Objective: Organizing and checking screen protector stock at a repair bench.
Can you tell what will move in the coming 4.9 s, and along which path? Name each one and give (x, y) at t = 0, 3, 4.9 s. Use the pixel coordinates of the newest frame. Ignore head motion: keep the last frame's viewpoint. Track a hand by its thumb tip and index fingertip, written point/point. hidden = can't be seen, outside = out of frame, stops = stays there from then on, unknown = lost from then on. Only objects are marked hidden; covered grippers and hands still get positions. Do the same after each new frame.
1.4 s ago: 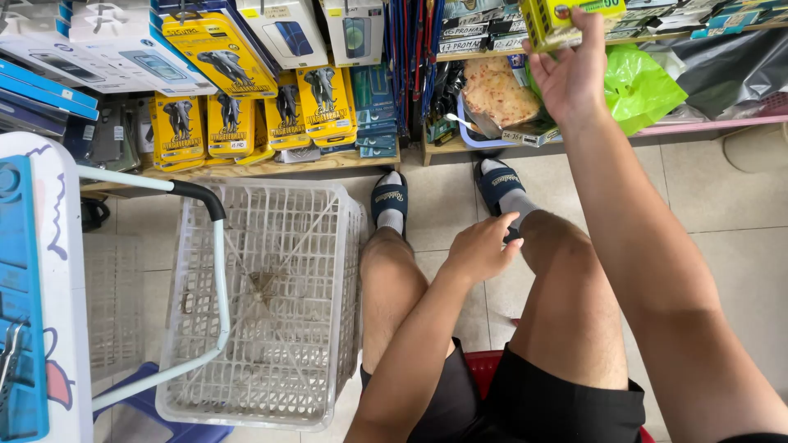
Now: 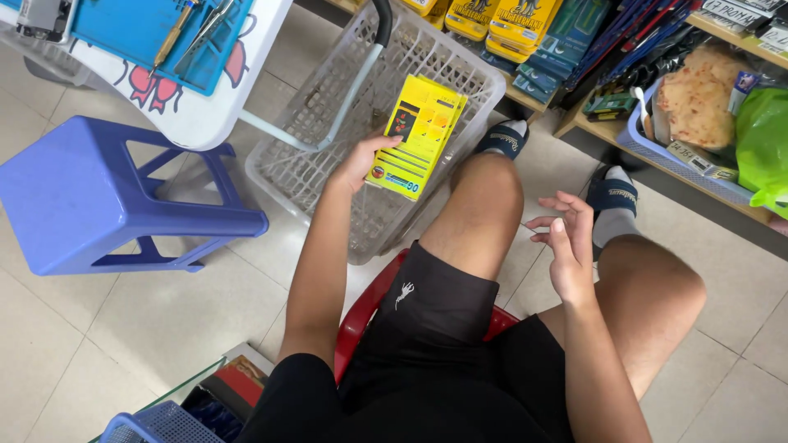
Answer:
left hand: (396, 138)/(409, 130) (618, 235)/(624, 218) (624, 237)/(629, 219)

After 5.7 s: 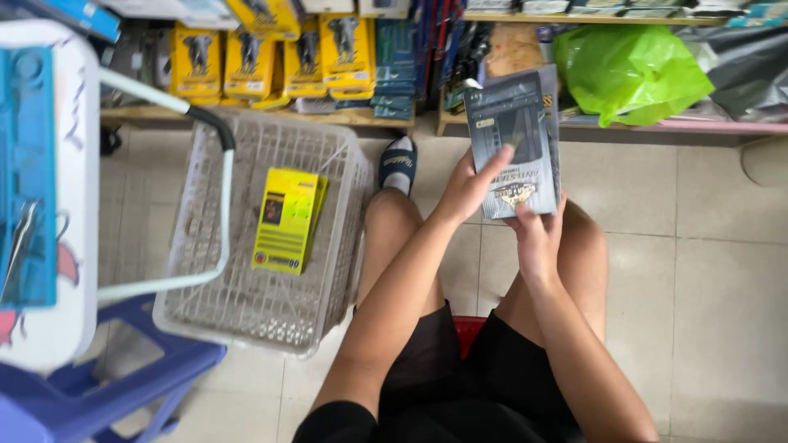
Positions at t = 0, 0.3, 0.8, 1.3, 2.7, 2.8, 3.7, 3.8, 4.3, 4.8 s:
grey anti-static screen protector packs: (515, 143) (430, 169) (277, 182) (271, 208) stops
stack of holographic anti-static boxes: hidden hidden hidden hidden hidden hidden (575, 41) (580, 54) (504, 159) (341, 237)
left hand: (503, 152)/(513, 148) (410, 179)/(429, 171) (269, 185)/(272, 175) (364, 175)/(328, 132) (514, 229)/(515, 202) (515, 228)/(516, 201) (513, 228)/(510, 203) (513, 228)/(509, 204) (487, 184)/(487, 173) (313, 261)/(319, 222)
right hand: (525, 204)/(542, 182) (485, 247)/(483, 199) (456, 238)/(459, 203) (468, 236)/(472, 207) unknown

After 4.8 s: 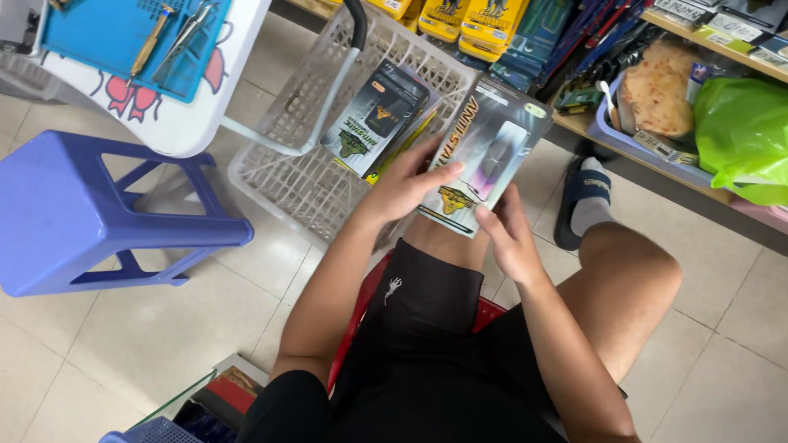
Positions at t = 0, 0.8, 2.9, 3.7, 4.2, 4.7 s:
stack of holographic anti-static boxes: (483, 156) (383, 99) stops
single holographic anti-static box: hidden hidden hidden (726, 131) (523, 383) (528, 413)
left hand: (458, 164)/(466, 137) (405, 88)/(395, 41) (601, 236)/(612, 223) (605, 215)/(617, 199) (513, 363)/(549, 379) (503, 414)/(515, 385)
right hand: (487, 209)/(489, 175) (470, 156)/(465, 133) (706, 83)/(696, 84) (738, 173)/(751, 171) (615, 407)/(641, 430) outside

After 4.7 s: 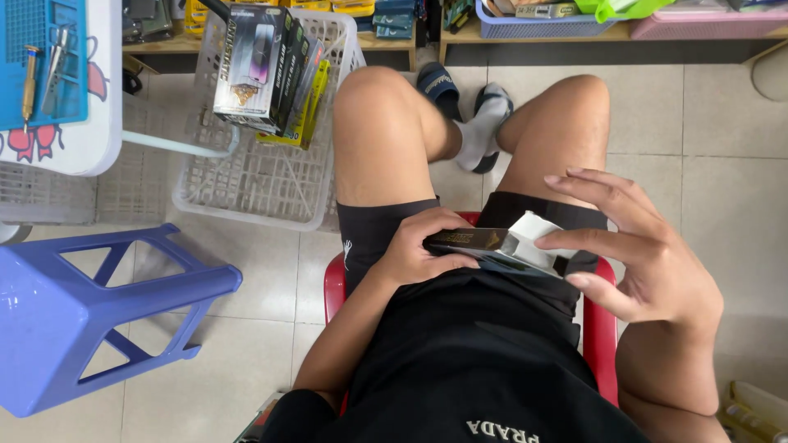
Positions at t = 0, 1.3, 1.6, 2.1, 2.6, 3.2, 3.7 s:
single holographic anti-static box: (492, 250) (465, 271) (453, 276) (468, 270) (477, 247) stops
stack of white protector sleeves: hidden (568, 252) (558, 242) (619, 237) (500, 296) (501, 281) (486, 287)
left hand: (474, 265)/(469, 231) (449, 299)/(445, 254) (451, 299)/(447, 250) (463, 284)/(456, 240) (471, 322)/(483, 284) (450, 307)/(461, 276) (466, 305)/(461, 272)
right hand: (570, 274)/(545, 244) (602, 261)/(609, 246) (588, 252)/(607, 214) (688, 225)/(704, 209) (552, 276)/(555, 261) (558, 256)/(557, 249) (523, 286)/(529, 267)

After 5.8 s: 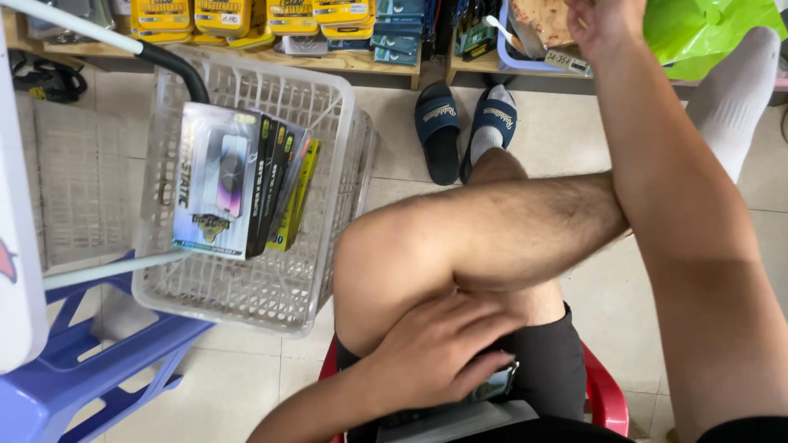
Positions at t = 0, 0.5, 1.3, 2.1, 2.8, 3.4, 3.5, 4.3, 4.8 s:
single holographic anti-static box: (483, 383) outside outside outside outside stops
stack of white protector sleeves: (456, 422) (456, 422) (456, 422) (526, 440) outside outside outside outside outside
yellow-green screen protector box: hidden (380, 169) outside stops
left hand: (505, 363)/(513, 324) outside/(543, 439) outside outside outside outside outside outside outside

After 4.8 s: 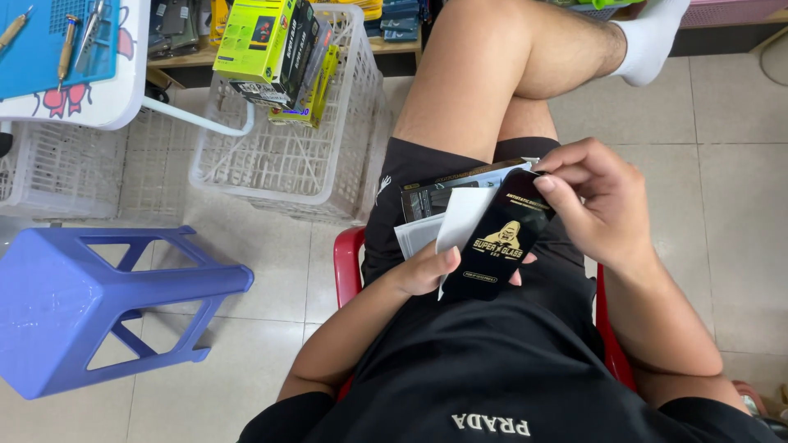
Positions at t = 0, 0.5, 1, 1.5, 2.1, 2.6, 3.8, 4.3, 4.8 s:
single white protector sleeve: (461, 228) (431, 187) (428, 189) (454, 204) (506, 246) (479, 254) (475, 246) stops
black Super X glass protector: (500, 236) (468, 202) (469, 200) (487, 227) (536, 232) (664, 223) (553, 238) (516, 250) hidden
left hand: (451, 252)/(521, 231) (423, 208)/(488, 199) (423, 210)/(468, 204) (446, 222)/(497, 239) (494, 268)/(514, 244) (461, 244)/(468, 238) (482, 251)/(474, 232) (487, 254)/(481, 237) (487, 254)/(481, 234)
right hand: (546, 176)/(549, 163) (463, 328)/(442, 279) (466, 317)/(436, 257) (507, 271)/(471, 211) (537, 244)/(534, 230) (665, 222)/(703, 201) (607, 247)/(627, 232) (545, 264)/(547, 249) (512, 263)/(515, 248)

